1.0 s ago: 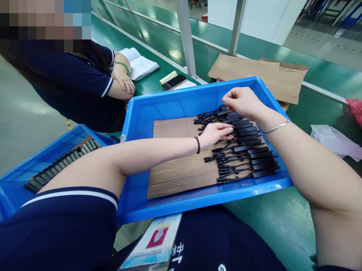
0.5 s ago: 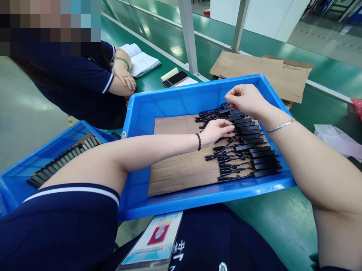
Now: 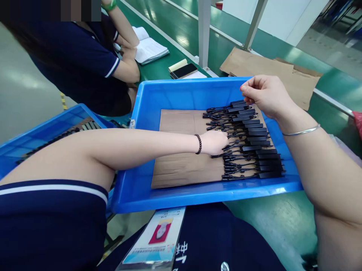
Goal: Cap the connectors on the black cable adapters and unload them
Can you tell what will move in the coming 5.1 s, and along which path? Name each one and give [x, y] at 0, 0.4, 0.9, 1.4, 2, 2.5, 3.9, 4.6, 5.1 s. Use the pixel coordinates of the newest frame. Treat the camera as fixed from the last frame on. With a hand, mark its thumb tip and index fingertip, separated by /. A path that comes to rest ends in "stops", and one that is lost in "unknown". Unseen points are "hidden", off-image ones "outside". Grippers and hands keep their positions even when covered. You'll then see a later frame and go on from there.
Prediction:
left hand: [222, 149]/[221, 148] [239, 134]/[239, 134] [247, 134]/[248, 133] [248, 137]/[249, 136] [232, 142]/[239, 144] [215, 147]/[219, 150] [248, 136]/[248, 135] [228, 141]/[233, 142] [226, 158]/[229, 155]
right hand: [242, 88]/[243, 92] [253, 127]/[253, 129] [252, 131]/[251, 133] [252, 133]/[252, 136] [257, 131]/[257, 134] [254, 133]/[251, 133] [248, 132]/[250, 136] [248, 131]/[249, 134] [249, 134]/[249, 134]

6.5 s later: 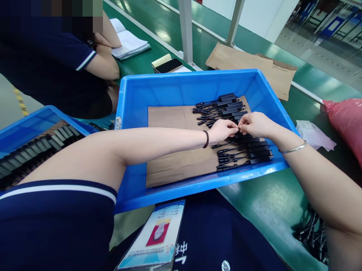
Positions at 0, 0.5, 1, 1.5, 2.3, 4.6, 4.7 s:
left hand: [238, 130]/[239, 131] [239, 127]/[239, 126] [224, 132]/[226, 134] [221, 151]/[220, 149] [237, 129]/[237, 128] [222, 138]/[225, 135] [222, 138]/[225, 135]
right hand: [242, 128]/[240, 129] [245, 125]/[243, 126] [237, 143]/[236, 145] [240, 152]/[240, 154] [240, 126]/[238, 124] [300, 158]/[301, 160] [299, 158]/[302, 160]

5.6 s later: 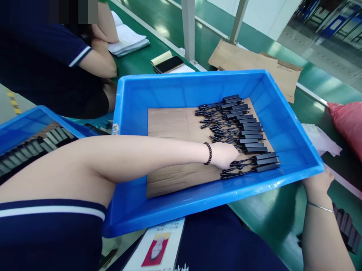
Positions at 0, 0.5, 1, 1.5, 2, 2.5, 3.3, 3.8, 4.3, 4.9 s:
black cable adapter: hidden hidden hidden hidden [262, 157] [264, 158] [256, 153] stops
left hand: [228, 167]/[230, 161] [228, 161]/[230, 158] [231, 163]/[226, 161] [230, 168]/[226, 166] [229, 159]/[229, 160] [251, 152]/[248, 151] [247, 145]/[246, 143] stops

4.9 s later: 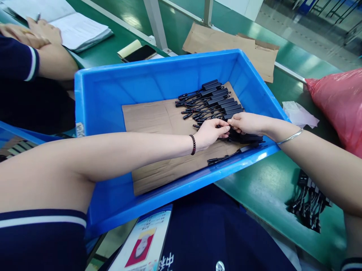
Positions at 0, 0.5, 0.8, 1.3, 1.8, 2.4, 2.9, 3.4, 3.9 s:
small red connector cap: [228, 124] [229, 128] [229, 133] [228, 130] [230, 132] hidden hidden hidden hidden
left hand: [230, 127]/[228, 126] [227, 129]/[229, 121] [227, 128]/[227, 125] [227, 127]/[226, 125] [229, 129]/[228, 130] [230, 129]/[230, 128] [225, 133]/[228, 128] [211, 160]/[211, 161] [212, 158]/[215, 158]
right hand: [226, 121]/[233, 129] [229, 112]/[230, 118] [230, 119]/[228, 118] [228, 124]/[227, 125] [230, 127]/[229, 128] [235, 121]/[233, 123] [238, 113]/[236, 114] [240, 111]/[235, 112] [243, 110]/[236, 110]

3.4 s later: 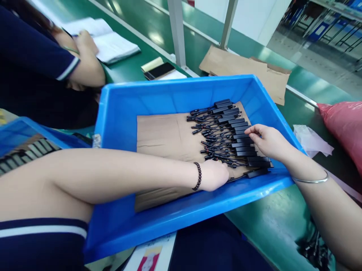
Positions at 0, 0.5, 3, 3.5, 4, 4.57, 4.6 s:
left hand: [216, 182]/[216, 182] [217, 180]/[220, 179] [246, 170]/[244, 163] unknown

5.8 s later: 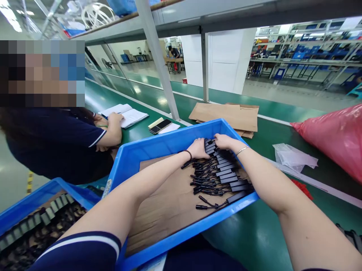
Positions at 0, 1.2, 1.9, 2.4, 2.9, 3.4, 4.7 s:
bunch of black cable adapters: [209, 147] [177, 151] [158, 134] [155, 131] [157, 133] [162, 135] [157, 131]
left hand: [210, 156]/[206, 141] [176, 145]/[192, 140] [129, 120]/[167, 116] [129, 123]/[158, 118] [137, 124]/[167, 117] [145, 129]/[172, 121] [139, 118]/[162, 115]
right hand: [213, 137]/[213, 135] [179, 172]/[173, 129] [181, 144]/[179, 145] [179, 143]/[174, 154] [183, 147]/[186, 153] [178, 154]/[179, 148] [185, 161]/[190, 155]

